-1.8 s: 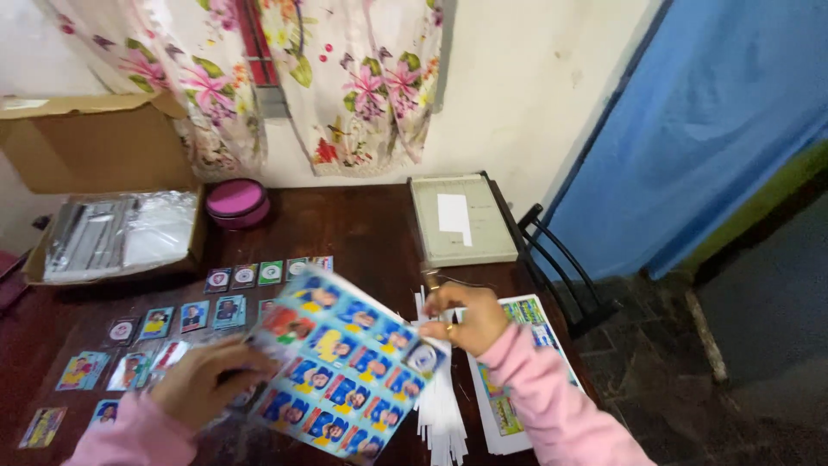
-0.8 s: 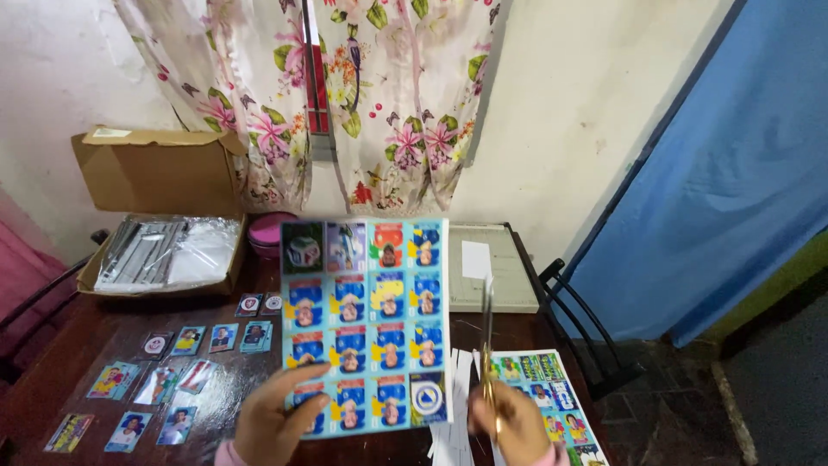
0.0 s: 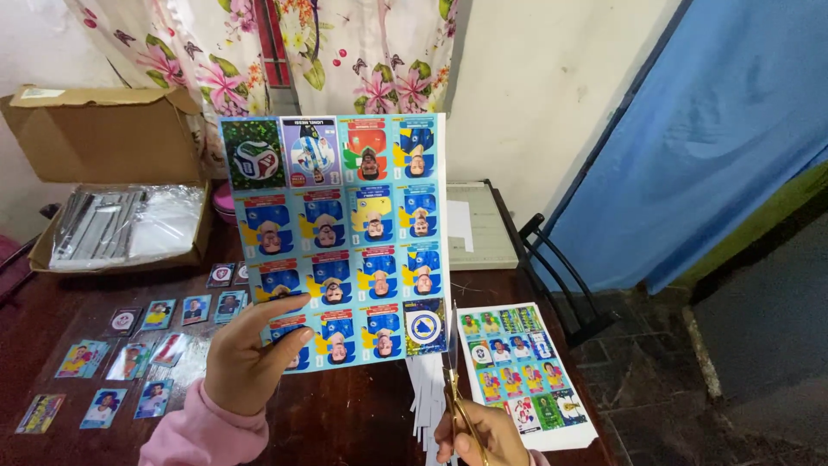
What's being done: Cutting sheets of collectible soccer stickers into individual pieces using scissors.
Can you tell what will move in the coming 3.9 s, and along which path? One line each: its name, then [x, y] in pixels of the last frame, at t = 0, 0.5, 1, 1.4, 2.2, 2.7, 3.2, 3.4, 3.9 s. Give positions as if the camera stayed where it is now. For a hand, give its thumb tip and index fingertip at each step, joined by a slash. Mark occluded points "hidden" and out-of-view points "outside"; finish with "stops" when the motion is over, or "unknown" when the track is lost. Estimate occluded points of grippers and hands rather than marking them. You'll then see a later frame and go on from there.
blue soccer sticker sheet: [342, 245] [323, 241] [320, 244] [314, 243] [319, 270] [310, 281] [344, 314] [343, 313] [338, 310]
left hand: [308, 338]/[303, 303] [292, 346]/[284, 308] [292, 347]/[284, 311] [290, 348]/[280, 313] [289, 367]/[281, 332] [275, 376]/[268, 338] [299, 400]/[297, 366] stops
right hand: [461, 433]/[443, 440] [458, 443]/[439, 439] [456, 440]/[443, 444] [445, 444]/[448, 445] [454, 444]/[449, 444] [482, 442]/[464, 457] [458, 434]/[428, 426] [458, 439]/[430, 410] [442, 448]/[452, 441]

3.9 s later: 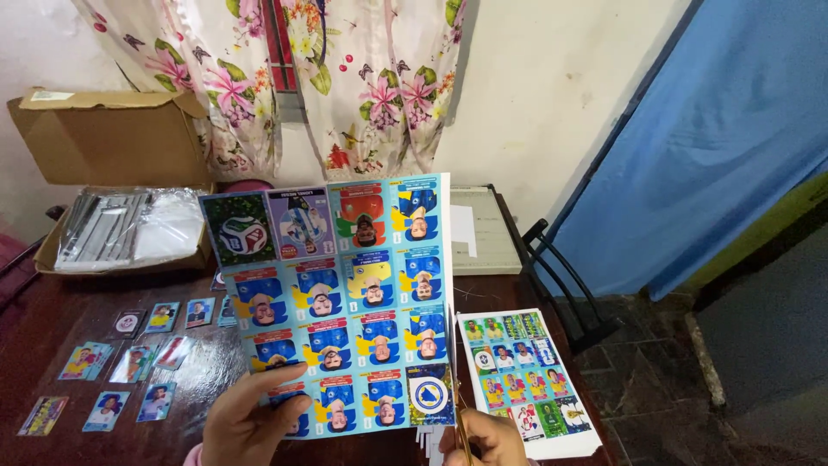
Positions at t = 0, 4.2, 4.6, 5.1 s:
blue soccer sticker sheet: [343, 313] [381, 388] [358, 378] [332, 403]
gold-handled scissors: [459, 404] [451, 406] [481, 302] [376, 306]
left hand: [301, 405]/[299, 372] [339, 460]/[341, 434] [286, 417]/[302, 405] [282, 342]/[293, 342]
right hand: [445, 454]/[455, 447] [436, 404]/[438, 412] [459, 345]/[469, 335] [395, 352]/[409, 335]

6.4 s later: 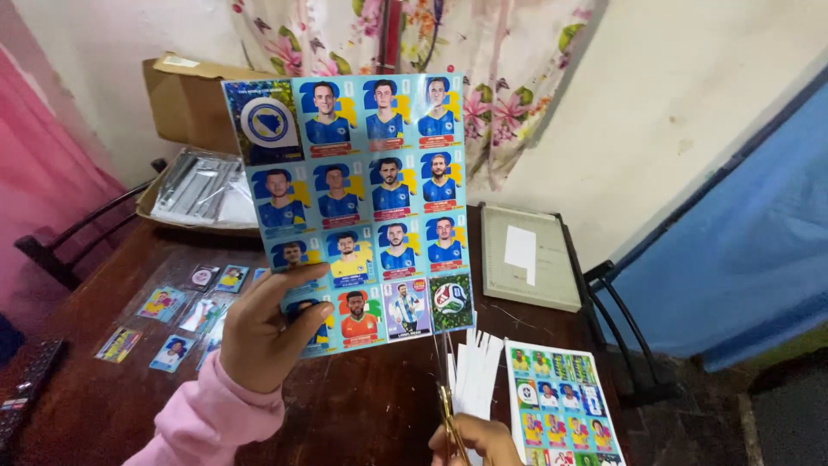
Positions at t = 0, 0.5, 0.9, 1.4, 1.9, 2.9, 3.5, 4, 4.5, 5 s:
blue soccer sticker sheet: [360, 217] [389, 234] [391, 236] [399, 239] [390, 236] [384, 245] [392, 278] [386, 295] [395, 294] [394, 291]
gold-handled scissors: [445, 401] [456, 404] [457, 406] [458, 406] [453, 404] [450, 403] [454, 408] [451, 409] [458, 419] [459, 421]
left hand: [329, 310]/[320, 270] [343, 331]/[339, 290] [343, 336]/[340, 294] [347, 337]/[345, 296] [345, 337]/[340, 296] [341, 340]/[336, 300] [338, 369]/[339, 328] [336, 386]/[338, 346] [341, 383]/[341, 346] [343, 385]/[342, 344]
right hand: [442, 457]/[440, 453] [474, 465]/[439, 458] outside/[440, 460] outside/[443, 461] outside/[447, 456] [446, 460]/[453, 454] [455, 453]/[449, 451] [439, 452]/[446, 444] [448, 462]/[447, 458] [448, 462]/[447, 454]

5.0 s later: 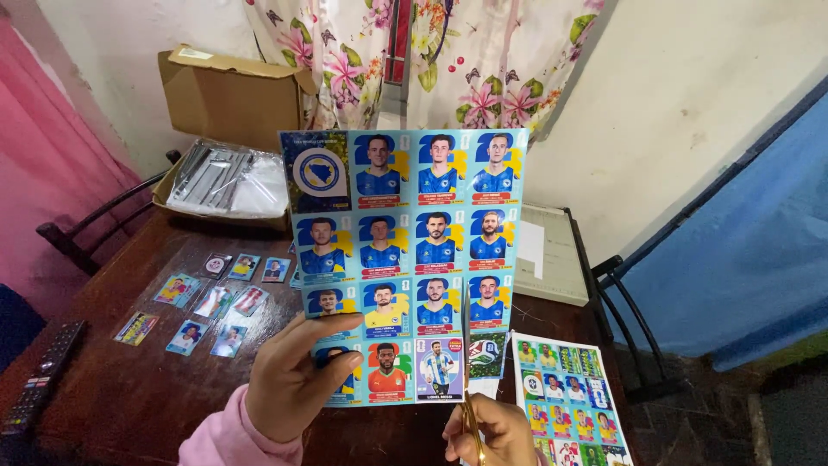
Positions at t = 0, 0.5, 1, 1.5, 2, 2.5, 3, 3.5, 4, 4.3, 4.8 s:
blue soccer sticker sheet: [406, 272] [407, 273] [408, 275] [408, 273] [396, 275] [393, 275] [384, 288] [398, 306] stops
gold-handled scissors: [467, 401] [467, 399] [467, 401] [465, 399] [456, 386] [454, 388] [452, 389] [454, 377] [452, 381] stops
left hand: [356, 360]/[356, 321] [357, 360]/[357, 323] [358, 361]/[358, 322] [355, 360]/[356, 325] [347, 361]/[348, 327] [346, 363]/[346, 328] [339, 363]/[338, 329] [345, 385]/[346, 353] stops
right hand: [457, 439]/[455, 433] [455, 435]/[455, 435] [458, 438]/[457, 434] [451, 435]/[456, 430] [448, 427]/[454, 422] [449, 430]/[455, 426] [454, 428]/[462, 431] [449, 409]/[438, 387] [438, 410]/[440, 394] [439, 415]/[441, 403] [435, 414]/[460, 420]

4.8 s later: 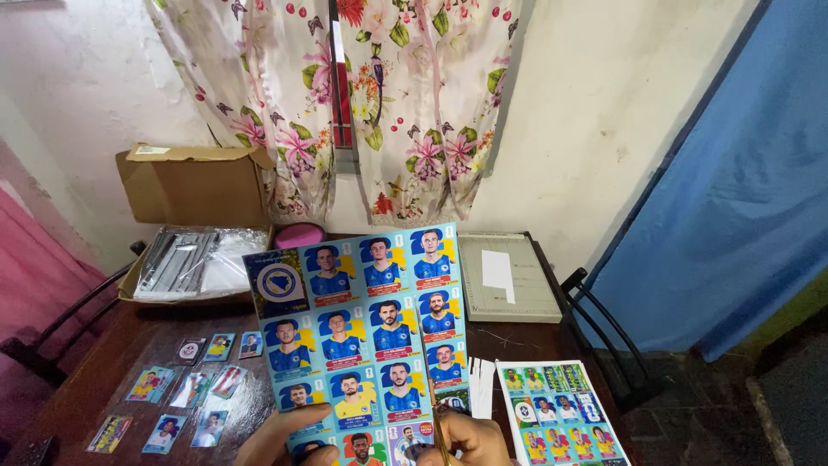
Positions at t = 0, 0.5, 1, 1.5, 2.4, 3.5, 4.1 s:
blue soccer sticker sheet: [366, 355] [374, 383] [382, 387] [381, 386] [338, 418] [324, 253] [384, 268]
gold-handled scissors: [437, 422] [438, 416] [442, 411] [442, 411] [386, 420] [466, 431] [456, 426]
strip of four soccer stickers: hidden hidden hidden hidden [353, 342] outside outside
left hand: [331, 443]/[325, 411] [323, 436]/[318, 394] [333, 438]/[332, 397] [332, 438]/[329, 400] [310, 457]/[309, 420] [328, 347]/[315, 307] [378, 378]/[368, 331]
right hand: [422, 453]/[450, 455] [432, 449]/[424, 428] [433, 435]/[436, 425] [426, 439]/[447, 438] [369, 422]/[373, 427] outside outside

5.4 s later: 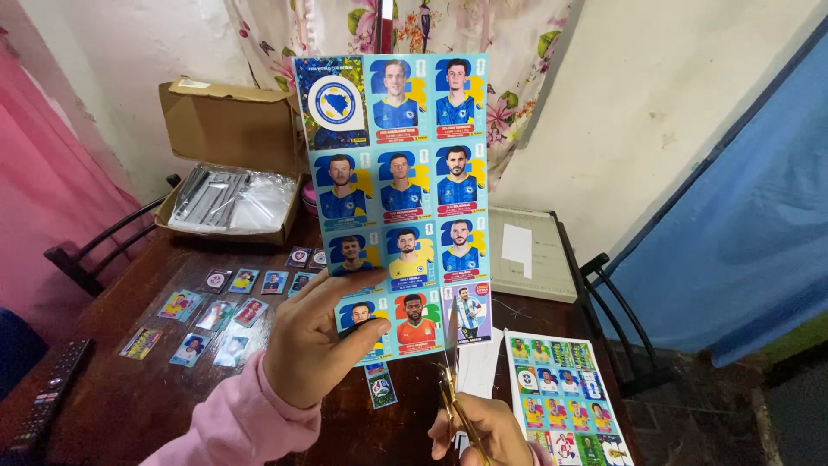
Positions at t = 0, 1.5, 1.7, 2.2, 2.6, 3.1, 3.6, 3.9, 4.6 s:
blue soccer sticker sheet: [401, 217] [384, 218] [378, 218] [362, 258] [368, 274] [379, 292] [377, 291] [375, 291] [366, 304]
gold-handled scissors: [449, 381] [444, 384] [438, 378] [421, 384] [418, 374] [428, 392] [427, 397] [426, 397] [417, 379]
left hand: [382, 324]/[376, 275] [374, 328]/[366, 281] [368, 328]/[359, 281] [346, 323]/[335, 276] [342, 339]/[340, 289] [357, 356]/[355, 308] [354, 359]/[352, 308] [354, 359]/[350, 307] [333, 337]/[326, 291]
right hand: [473, 447]/[439, 434] [436, 441]/[451, 434] [436, 433]/[457, 437] [435, 417]/[440, 422] [429, 424]/[432, 426] [420, 423]/[418, 411] [425, 428]/[434, 427] [419, 427]/[439, 430] [440, 420]/[441, 431]

